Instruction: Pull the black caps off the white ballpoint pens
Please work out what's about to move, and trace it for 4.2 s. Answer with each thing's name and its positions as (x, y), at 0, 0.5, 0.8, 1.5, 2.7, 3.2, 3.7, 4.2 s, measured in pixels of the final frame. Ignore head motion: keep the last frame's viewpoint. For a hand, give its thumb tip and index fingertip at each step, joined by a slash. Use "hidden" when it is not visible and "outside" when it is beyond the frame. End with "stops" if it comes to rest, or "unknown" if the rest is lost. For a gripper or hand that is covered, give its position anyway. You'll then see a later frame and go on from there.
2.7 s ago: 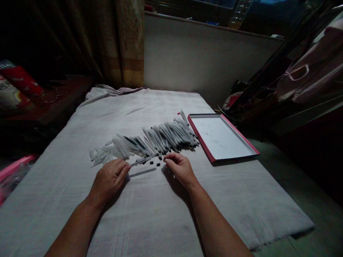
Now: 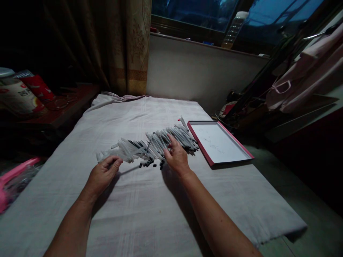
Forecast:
white ballpoint pen: hidden hidden (137, 144) (144, 165) hidden hidden hidden hidden
left hand: (122, 160)/(122, 163) (119, 157)/(117, 159) (117, 158)/(117, 156) (133, 168)/(126, 177) (124, 161)/(119, 150) (144, 162)/(143, 148) (155, 158)/(154, 154) (151, 150)/(153, 148)
right hand: (164, 150)/(166, 135) (148, 144)/(147, 143) (145, 146)/(136, 144) (152, 160)/(157, 168) (137, 150)/(142, 151) (161, 149)/(157, 147) (174, 156)/(169, 154) (174, 155)/(168, 154)

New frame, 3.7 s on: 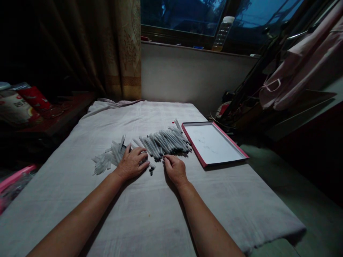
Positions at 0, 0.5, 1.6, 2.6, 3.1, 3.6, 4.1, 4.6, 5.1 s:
left hand: (147, 162)/(147, 158) (143, 154)/(146, 151) (146, 160)/(150, 158) (144, 174)/(144, 168) (140, 171)/(140, 169) (140, 171)/(140, 169) (138, 171)/(138, 168) (135, 169)/(133, 169) (135, 170)/(134, 170)
right hand: (166, 158)/(161, 157) (166, 158)/(161, 157) (162, 158)/(160, 170) (154, 166)/(153, 168) (157, 161)/(159, 169) (157, 162)/(158, 166) (157, 165)/(155, 165) (159, 163)/(156, 163) (157, 166)/(153, 164)

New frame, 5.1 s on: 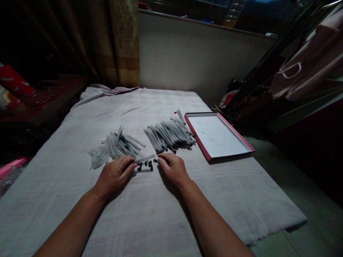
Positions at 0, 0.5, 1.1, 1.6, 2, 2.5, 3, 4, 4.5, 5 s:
white ballpoint pen: hidden hidden hidden hidden hidden (140, 165) (161, 149) hidden hidden hidden
white ballpoint pen: hidden hidden hidden hidden hidden hidden hidden (154, 155) (156, 155) (159, 138)
left hand: (136, 164)/(135, 164) (134, 164)/(132, 163) (112, 153)/(110, 153) (109, 151)/(108, 149) (117, 156)/(119, 150) (134, 167)/(133, 164) (105, 147)/(107, 155) (124, 158)/(125, 156) (155, 163)/(156, 150) (144, 162)/(144, 153)
right hand: (159, 159)/(155, 157) (163, 152)/(162, 157) (156, 156)/(154, 155) unknown

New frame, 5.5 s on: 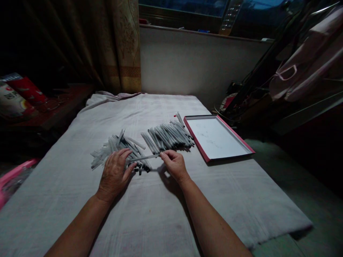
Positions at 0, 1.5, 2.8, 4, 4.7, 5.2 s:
left hand: (134, 163)/(132, 152) (133, 164)/(132, 165) (133, 164)/(131, 165) (125, 162)/(124, 169) (126, 162)/(126, 166) (124, 161)/(123, 163)
right hand: (161, 153)/(160, 159) (159, 154)/(158, 156) (158, 157)/(159, 156) (160, 156)/(158, 156) (154, 160)/(150, 158) (163, 150)/(163, 153)

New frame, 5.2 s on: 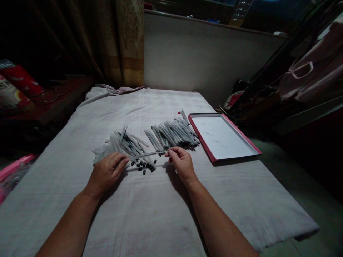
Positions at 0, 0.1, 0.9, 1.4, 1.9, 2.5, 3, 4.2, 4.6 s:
white ballpoint pen: hidden hidden (141, 153) (149, 161) (144, 161) hidden hidden hidden hidden
white ballpoint pen: hidden hidden hidden hidden hidden hidden hidden (150, 147) (148, 155)
left hand: (127, 160)/(126, 162) (119, 156)/(118, 156) (128, 158)/(127, 157) (137, 165)/(135, 162) (125, 159)/(117, 175) (114, 151)/(114, 148) (115, 152)/(116, 147) (121, 154)/(124, 150) (135, 160)/(135, 147)
right hand: (168, 149)/(169, 152) (176, 145)/(177, 147) (156, 155)/(154, 158) (161, 151)/(162, 166) (161, 154)/(163, 162) (158, 156)/(154, 152) (144, 155)/(143, 153) (161, 153)/(160, 155) (160, 161)/(158, 164)

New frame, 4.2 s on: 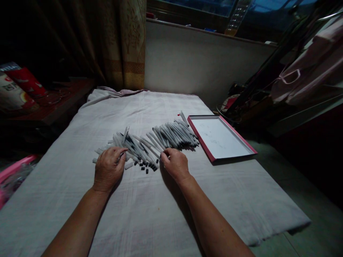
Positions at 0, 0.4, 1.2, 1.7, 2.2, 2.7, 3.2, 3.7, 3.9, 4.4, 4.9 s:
white ballpoint pen: (152, 148) (151, 154) (154, 156) (153, 157) (152, 158) (152, 158) (151, 159) (151, 159) (150, 159) (148, 157) (145, 155)
left hand: (125, 154)/(127, 150) (138, 159)/(138, 147) (140, 161)/(139, 159) (138, 160)/(138, 162) (138, 160)/(138, 161) (138, 161)/(138, 161) (137, 160)/(137, 162) (136, 160)/(136, 163) (134, 158)/(135, 160) (134, 157)/(131, 159) (131, 155)/(128, 157)
right hand: (163, 153)/(161, 155) (162, 160)/(161, 163) (170, 151)/(170, 158) (169, 154)/(167, 150) (168, 155)/(169, 152) (167, 155)/(168, 153) (167, 155)/(167, 153) (168, 155)/(168, 154) (167, 156)/(167, 154) (168, 153)/(168, 153) (163, 161)/(160, 162)

